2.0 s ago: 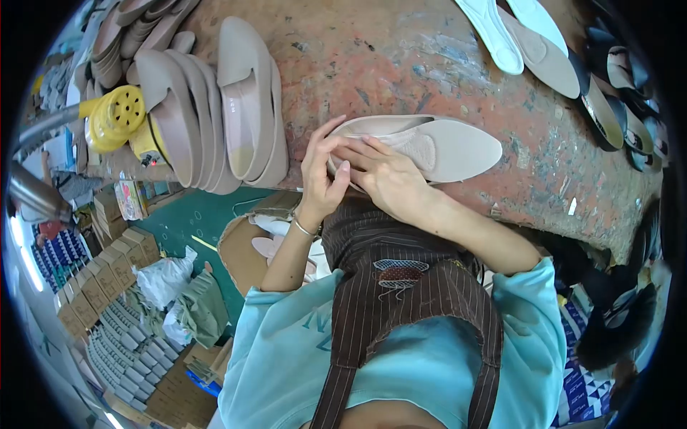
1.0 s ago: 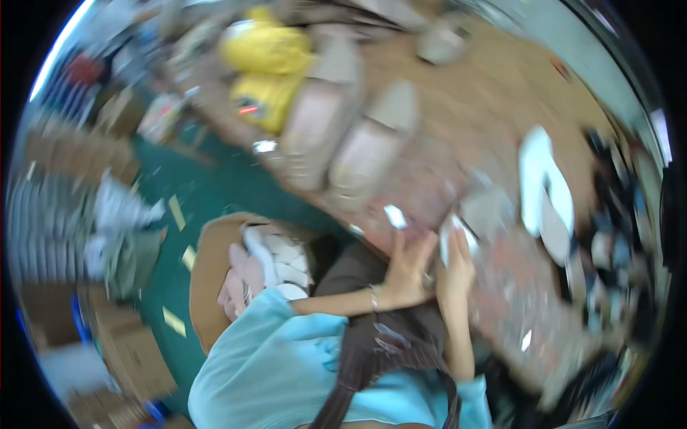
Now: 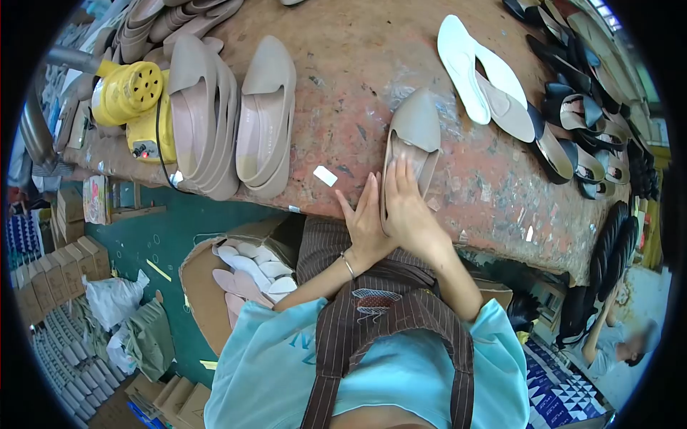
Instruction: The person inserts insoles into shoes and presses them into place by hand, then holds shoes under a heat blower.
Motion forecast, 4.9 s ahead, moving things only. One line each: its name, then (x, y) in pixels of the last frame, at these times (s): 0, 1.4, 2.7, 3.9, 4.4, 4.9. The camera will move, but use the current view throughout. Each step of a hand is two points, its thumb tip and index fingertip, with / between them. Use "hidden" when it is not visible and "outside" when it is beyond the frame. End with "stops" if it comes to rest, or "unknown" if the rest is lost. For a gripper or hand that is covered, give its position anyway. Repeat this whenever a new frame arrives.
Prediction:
beige flat shoe: (412, 150) (254, 105) stops
beige flat shoe: outside outside (414, 160) (394, 146) (381, 151) (402, 140)
beige and white insole: (411, 159) (249, 124) stops
beige and white insole: (462, 69) (467, 57) (541, 178) (414, 161) (413, 159) (402, 174)
left hand: (410, 219)/(370, 176) (259, 144)/(230, 163) (426, 183)/(419, 137) (371, 206)/(339, 140) (350, 181)/(342, 161) (404, 207)/(363, 167)
right hand: (384, 196)/(394, 165) (464, 90)/(467, 70) (533, 193)/(528, 169) (355, 205)/(341, 179) (382, 193)/(379, 181) (409, 200)/(403, 178)

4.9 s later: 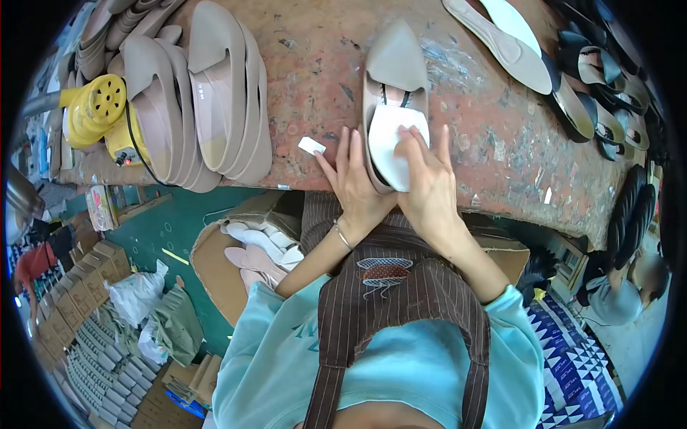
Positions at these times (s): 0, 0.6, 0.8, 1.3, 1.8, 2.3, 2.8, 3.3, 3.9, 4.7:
beige flat shoe: (217, 84) (217, 84) (217, 84) (217, 84) (217, 84) (217, 84) (256, 98) (169, 209) (79, 220) hidden
beige flat shoe: (395, 97) (388, 91) (383, 86) (369, 86) (374, 98) (222, 9) (248, 59) (115, 214) (50, 239) hidden
beige and white insole: (395, 142) (390, 163) (390, 93) (388, 153) (384, 120) (216, 34) (267, 70) hidden hidden hidden
stack of beige shoes: (238, 99) (238, 99) (238, 99) (238, 99) (238, 99) (238, 99) (259, 94) (176, 226) (92, 222) (94, 274)
left hand: (405, 173)/(350, 134) (403, 168)/(352, 128) (401, 164)/(348, 126) (399, 158)/(340, 122) (332, 198)/(258, 172) (200, 178)/(219, 147) (190, 161)/(218, 136) (167, 277)/(168, 243) (83, 273)/(80, 247) (99, 318)/(82, 288)
right hand: (409, 169)/(398, 144) (375, 105)/(394, 78) (369, 137)/(384, 103) (368, 75)/(369, 67) (402, 110)/(402, 81) (232, 51)/(246, 15) (280, 133)/(277, 106) (184, 225)/(199, 220) (308, 83)/(305, 88) (313, 88)/(308, 88)

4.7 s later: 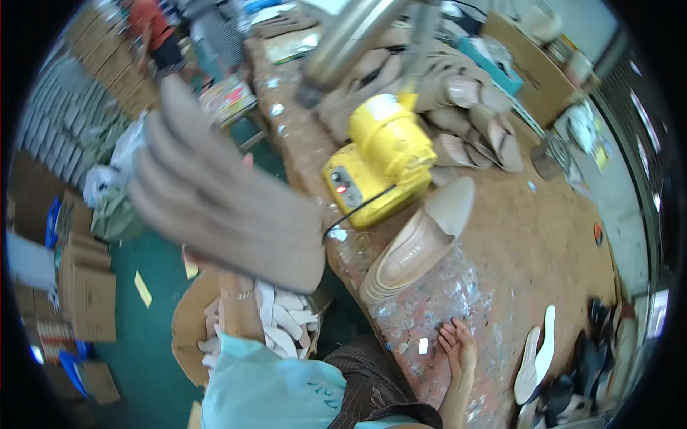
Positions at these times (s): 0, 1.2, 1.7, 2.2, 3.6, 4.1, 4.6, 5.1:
stack of beige shoes: (419, 242) (419, 242) (392, 275) (292, 219) (243, 131) (277, 246) (574, 73) (476, 72)
left hand: (195, 242)/(207, 184) (407, 219)/(399, 207) (351, 267)/(377, 274) (228, 226)/(252, 197) (182, 148)/(200, 122) (243, 254)/(266, 223) (573, 114)/(598, 67) (465, 91)/(484, 69)
right hand: (461, 328)/(455, 320) (453, 298)/(442, 291) (407, 330)/(401, 302) (416, 304)/(400, 293) (450, 316)/(441, 309) (448, 316)/(440, 309) (458, 332)/(456, 320) (522, 359)/(555, 349)

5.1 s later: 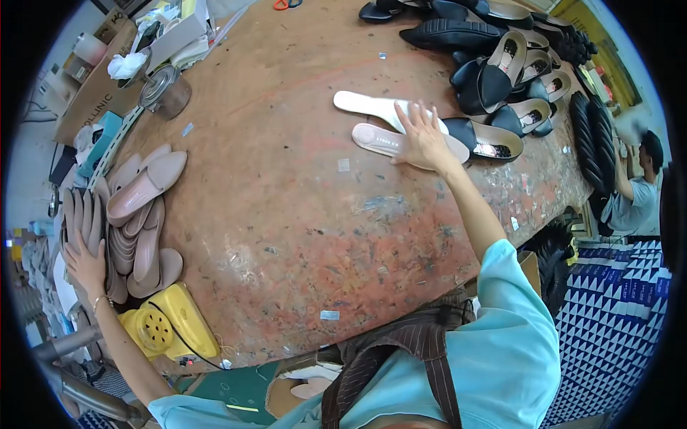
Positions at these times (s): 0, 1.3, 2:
pair of insoles: (399, 129) (503, 330) hidden
left hand: (96, 245)/(75, 227) (393, 291)/(393, 267) (464, 274)/(472, 249)
right hand: (398, 158)/(397, 104) (484, 333)/(496, 329) (504, 312)/(513, 306)

